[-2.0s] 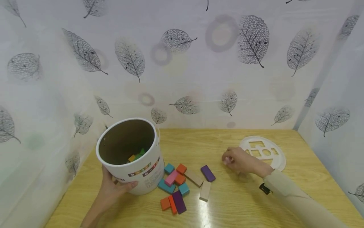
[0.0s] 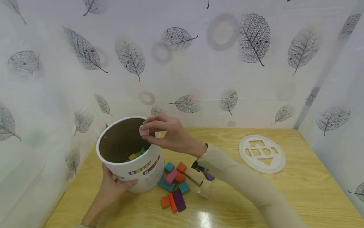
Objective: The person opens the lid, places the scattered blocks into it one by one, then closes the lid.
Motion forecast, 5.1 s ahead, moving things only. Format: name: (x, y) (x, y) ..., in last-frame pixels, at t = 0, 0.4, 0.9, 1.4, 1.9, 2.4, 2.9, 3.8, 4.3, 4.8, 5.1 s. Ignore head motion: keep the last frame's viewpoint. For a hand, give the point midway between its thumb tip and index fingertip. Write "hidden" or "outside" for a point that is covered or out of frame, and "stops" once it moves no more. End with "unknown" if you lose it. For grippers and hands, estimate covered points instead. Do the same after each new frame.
small pale pink block: (144, 131) (136, 132) hidden hidden hidden hidden hidden hidden hidden hidden hidden
long red-orange block: (173, 203) (173, 203) (173, 203) (173, 203) (173, 203) (176, 196) (183, 190) (182, 188) (203, 139) (193, 125) (172, 124)
long purple block: (179, 200) (179, 200) (179, 200) (179, 200) (179, 200) (183, 198) (186, 194) (191, 186) (193, 189) stops
right hand: (144, 136) (134, 136) (134, 135) (157, 138) (181, 184) (179, 204) (187, 191) (182, 189) (203, 144) (194, 131) (173, 131)

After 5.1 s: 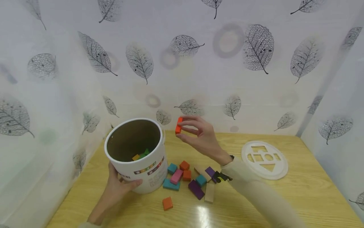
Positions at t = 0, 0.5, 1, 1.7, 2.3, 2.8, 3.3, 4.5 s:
long red-orange block: (179, 125) (152, 126) (144, 130) hidden hidden hidden hidden hidden
small natural wood cube: hidden hidden hidden hidden hidden hidden (223, 167) (200, 146)
right hand: (178, 132) (152, 133) (143, 137) (175, 137) (237, 178) (237, 179) (221, 168) (197, 149)

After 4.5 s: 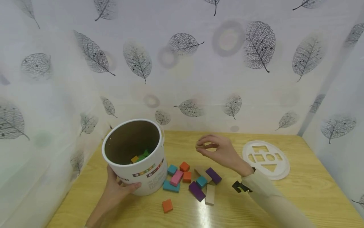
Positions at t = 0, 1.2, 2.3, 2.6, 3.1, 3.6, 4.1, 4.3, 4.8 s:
small natural wood cube: (200, 147) (158, 130) (141, 129) hidden hidden hidden hidden hidden hidden
right hand: (197, 150) (157, 134) (139, 135) (139, 136) (151, 133) (176, 142) (197, 176) (201, 186) (202, 186)

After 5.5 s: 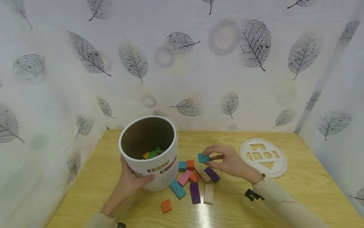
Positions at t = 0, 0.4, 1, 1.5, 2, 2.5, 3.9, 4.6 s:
short teal block: (204, 158) (205, 144) (182, 126) (162, 123) (155, 126) (154, 126) hidden hidden
right hand: (205, 161) (208, 148) (185, 130) (164, 127) (155, 129) (155, 130) (190, 142) (193, 181)

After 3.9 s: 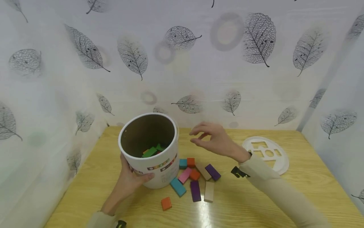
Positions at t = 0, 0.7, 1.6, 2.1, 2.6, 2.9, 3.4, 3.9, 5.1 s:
short orange block: (195, 174) (195, 175) (200, 170) (203, 141) (188, 121) (174, 119) (154, 126) (153, 137) hidden
right hand: (191, 140) (193, 179) (200, 174) (203, 146) (187, 126) (173, 124) (152, 131) (148, 132) (201, 143)

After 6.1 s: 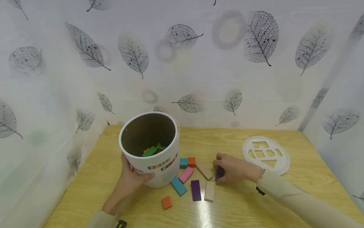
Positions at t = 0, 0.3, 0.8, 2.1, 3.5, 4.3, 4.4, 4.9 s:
long purple block: (220, 172) (220, 173) (217, 169) (196, 136) (152, 130) (146, 153) stops
right hand: (217, 179) (217, 179) (214, 175) (196, 144) (151, 138) (169, 129) (179, 130) (194, 156)

